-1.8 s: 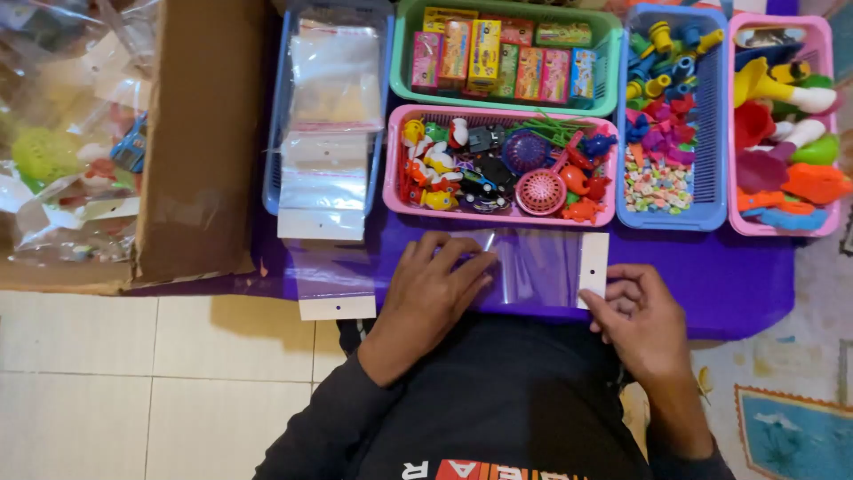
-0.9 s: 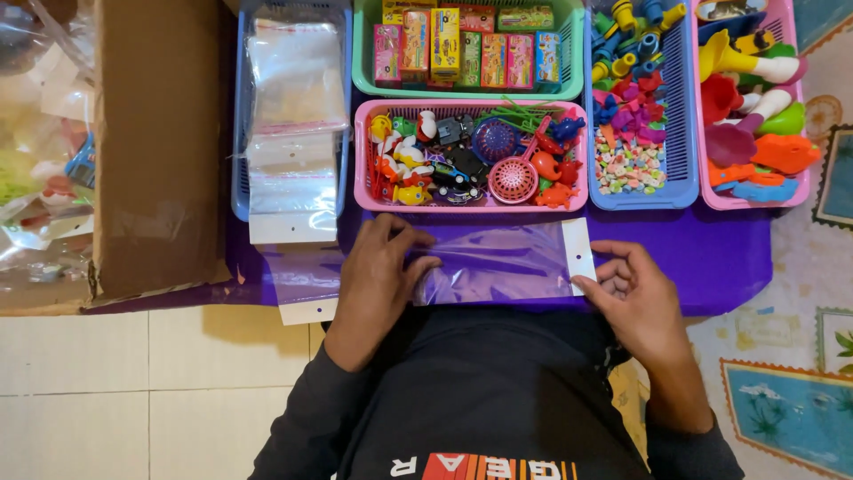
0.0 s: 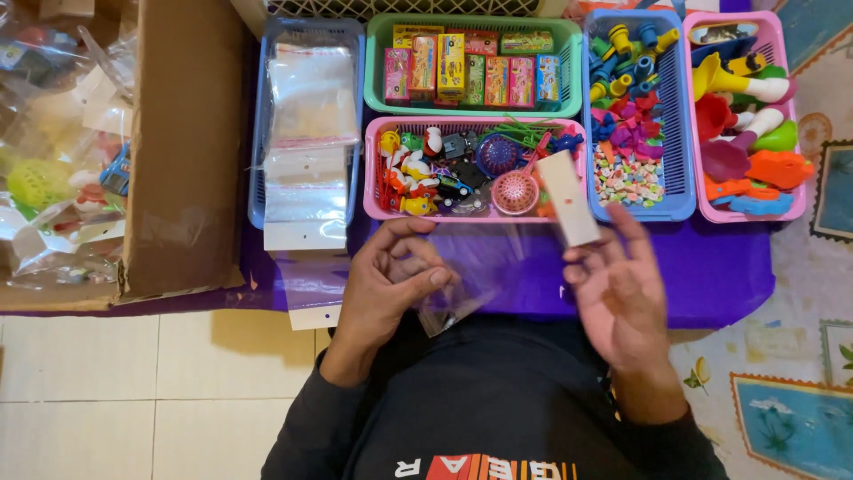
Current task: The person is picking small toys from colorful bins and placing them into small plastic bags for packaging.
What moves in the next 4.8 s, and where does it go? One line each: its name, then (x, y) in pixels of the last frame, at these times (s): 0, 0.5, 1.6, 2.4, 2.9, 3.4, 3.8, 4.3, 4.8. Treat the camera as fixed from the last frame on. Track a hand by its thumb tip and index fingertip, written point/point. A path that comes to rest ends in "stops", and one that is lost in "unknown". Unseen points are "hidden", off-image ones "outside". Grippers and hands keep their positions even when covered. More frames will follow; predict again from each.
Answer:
clear plastic bag with white header: (500, 249) (463, 263) (535, 328) (481, 265) stops
pink toy strainer: (514, 191) (514, 191) (514, 191) (514, 191) (515, 194) (515, 184) (580, 189) (594, 259) (593, 262)
left hand: (449, 275)/(430, 223) (486, 299)/(459, 306) (490, 310)/(497, 253) (417, 263)/(398, 235) (430, 244)/(399, 228) (448, 251)/(435, 228) (463, 249)/(458, 229) (517, 255)/(521, 234) (516, 247)/(519, 231)
right hand: (615, 268)/(613, 206) (555, 261)/(502, 252) (587, 349)/(555, 332) (550, 266)/(579, 239) (513, 204)/(510, 172) (523, 192)/(528, 149) (609, 196)/(623, 150) (595, 267)/(627, 240) (583, 182)/(591, 164)

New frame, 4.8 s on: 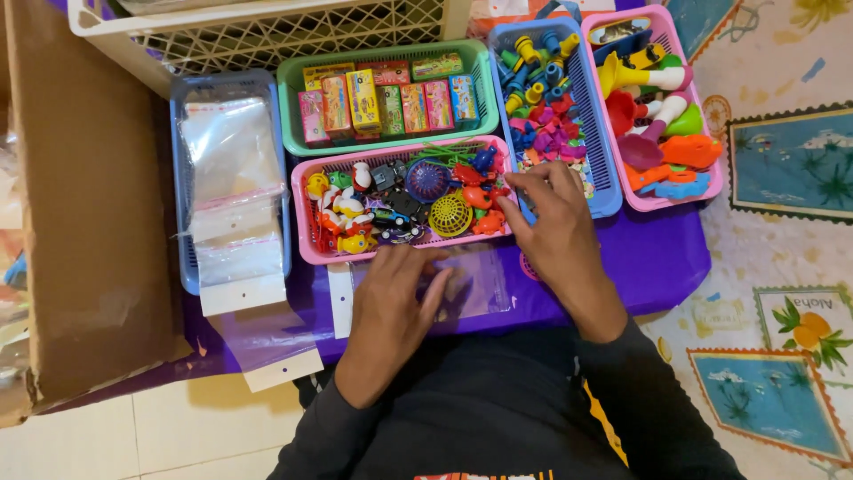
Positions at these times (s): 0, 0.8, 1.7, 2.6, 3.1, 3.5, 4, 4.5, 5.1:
red toy fish: (500, 195) (558, 240) hidden (573, 238) stops
orange toy fish: (477, 197) (477, 197) (487, 200) (599, 232) (585, 258) (581, 264) stops
left hand: (446, 273)/(446, 258) (480, 245)/(480, 228) (485, 209)/(489, 194) (539, 260)/(548, 233) (511, 257)/(525, 246) (504, 260)/(517, 249) (432, 228)/(444, 214) (400, 210)/(398, 187) (412, 216)/(408, 193)
right hand: (504, 197)/(507, 179) (573, 234)/(579, 227) (571, 233)/(576, 239) (619, 237)/(624, 229) (603, 259)/(604, 254) (600, 242)/(585, 224) (547, 233)/(536, 222) (463, 144)/(466, 137) (425, 144)/(434, 140)

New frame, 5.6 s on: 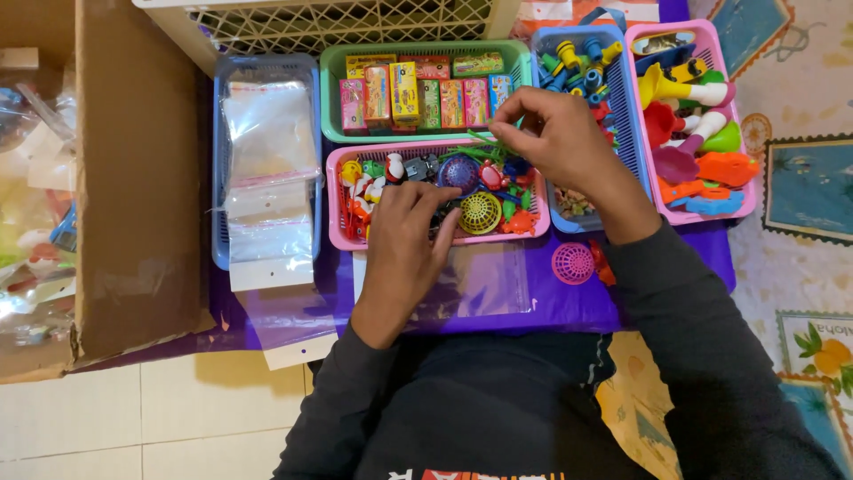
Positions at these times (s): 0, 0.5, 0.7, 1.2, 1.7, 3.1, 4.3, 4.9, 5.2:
pink toy strainer: (573, 263) (573, 263) (573, 263) (573, 263) (573, 263) (573, 263) (516, 271) (502, 267) (510, 301)
thin green toy fishing rod: (485, 140) (498, 135) (497, 133) (493, 133) (459, 137) (508, 281) hidden hidden hidden
left hand: (457, 212)/(455, 188) (469, 208)/(466, 182) (475, 201)/(469, 166) (484, 164)/(483, 140) (455, 163)/(456, 141) (478, 288)/(488, 277) (512, 283)/(522, 273) (491, 279)/(501, 262) (502, 320)/(510, 307)
right hand: (491, 126)/(497, 132) (503, 108)/(506, 110) (509, 102)/(511, 103) (507, 99)/(511, 111) (503, 194)/(504, 189) (588, 260)/(584, 248) (519, 334)/(557, 260) (538, 280)/(522, 281) (538, 289)/(537, 308)

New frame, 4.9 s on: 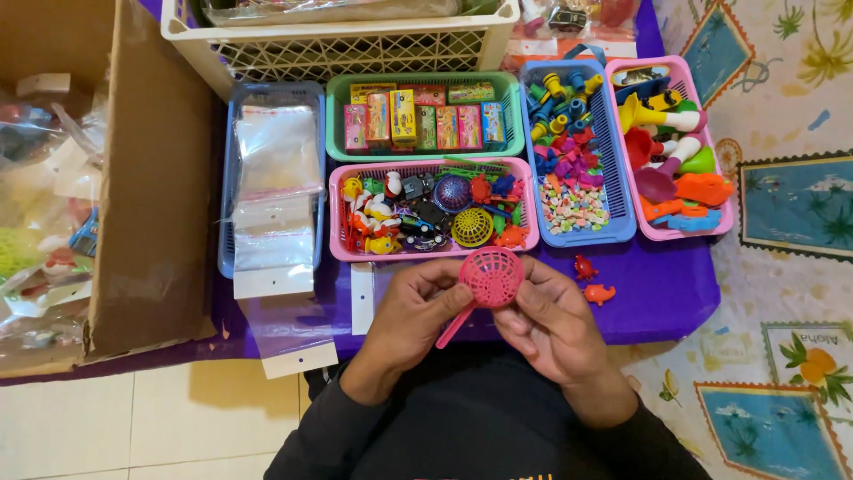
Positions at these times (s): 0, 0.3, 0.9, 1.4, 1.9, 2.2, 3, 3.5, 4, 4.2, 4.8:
pink toy strainer: (490, 277) (498, 311) (486, 307) (496, 273) (491, 295) (485, 271) (471, 261) (486, 277) (498, 286) (494, 285) (492, 280)
left hand: (476, 282)/(486, 268) (486, 321)/(495, 310) (466, 289)/(473, 294) (480, 293)/(481, 286) (480, 284)/(486, 278) (462, 262)/(481, 263) (449, 236)/(468, 219) (464, 264)/(473, 241) (462, 266)/(470, 258) (460, 263)/(467, 254) (435, 253)/(429, 239)
right hand: (520, 284)/(506, 285) (521, 294)/(521, 313) (509, 308)/(498, 308) (519, 293)/(512, 276) (516, 277)/(510, 267) (501, 283)/(496, 267) (479, 288)/(476, 264) (489, 284)/(500, 233) (510, 279)/(499, 265) (511, 275)/(493, 267) (510, 271)/(494, 253)

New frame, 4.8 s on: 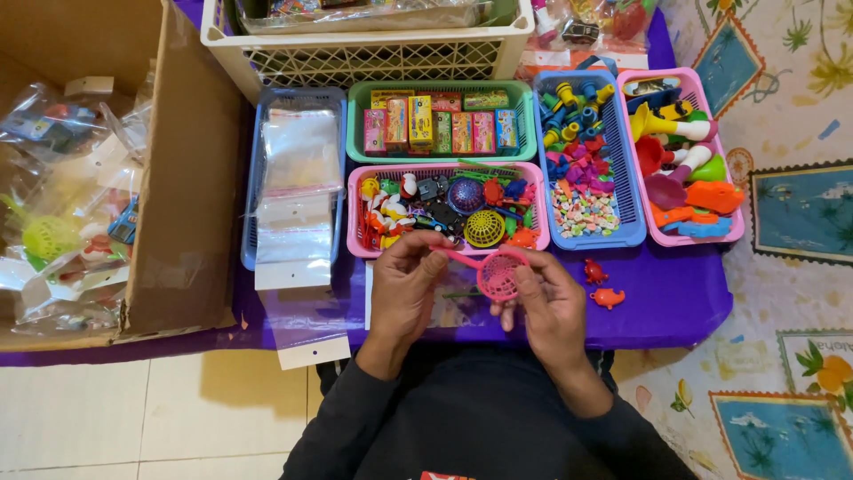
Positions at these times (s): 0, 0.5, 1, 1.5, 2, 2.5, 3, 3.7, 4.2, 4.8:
pink toy strainer: (503, 276) (508, 263) (515, 262) (511, 263) (525, 245) (529, 273) (584, 267) (571, 294) (559, 279) (559, 279)
thin green toy fishing rod: (462, 295) (462, 295) (462, 295) (462, 295) (462, 295) (462, 295) (462, 295) (511, 280) (508, 272) (491, 276)
left hand: (449, 249)/(443, 236) (456, 257)/(450, 239) (457, 257)/(445, 219) (449, 260)/(428, 210) (479, 290)/(458, 235) (477, 285)/(468, 258) (495, 293)/(494, 260) (486, 297)/(483, 293) (496, 293)/(491, 281) (490, 289)/(486, 277)
right hand: (520, 268)/(505, 251) (509, 288)/(513, 258) (516, 283)/(540, 236) (513, 286)/(541, 231) (544, 264)/(556, 223) (526, 270)/(544, 267) (581, 288)/(585, 260) (555, 315)/(561, 291) (496, 298)/(498, 282) (492, 296)/(494, 285)

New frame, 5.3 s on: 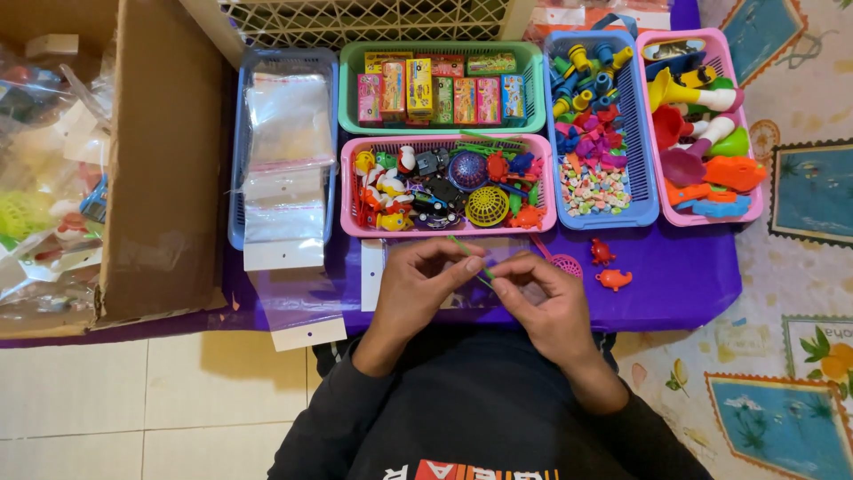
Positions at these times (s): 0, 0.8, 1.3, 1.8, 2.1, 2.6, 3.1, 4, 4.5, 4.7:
red toy fish: (601, 252) (608, 251) (613, 251) (548, 294) (506, 278) (512, 291) (520, 306) (506, 299) (506, 288) (497, 280)
thin green toy fishing rod: (476, 263) (511, 266) (512, 263) (512, 263) (512, 263) (512, 263) (512, 263) (512, 263) (512, 263) hidden
left hand: (488, 260)/(484, 249) (483, 280)/(494, 271) (498, 278)/(509, 270) (543, 305)/(546, 258) (495, 278)/(494, 266) (502, 295)/(502, 282) (509, 305)/(506, 298) (498, 297)/(496, 287) (501, 304)/(495, 255) (490, 283)/(489, 267)
right hand: (492, 280)/(490, 272) (557, 259)/(548, 254) (597, 261)/(615, 239) (561, 287)/(531, 276) (492, 298)/(507, 258) (503, 299)/(510, 279) (514, 312)/(521, 295) (501, 313)/(510, 287) (525, 292)/(512, 276) (540, 288)/(510, 253)

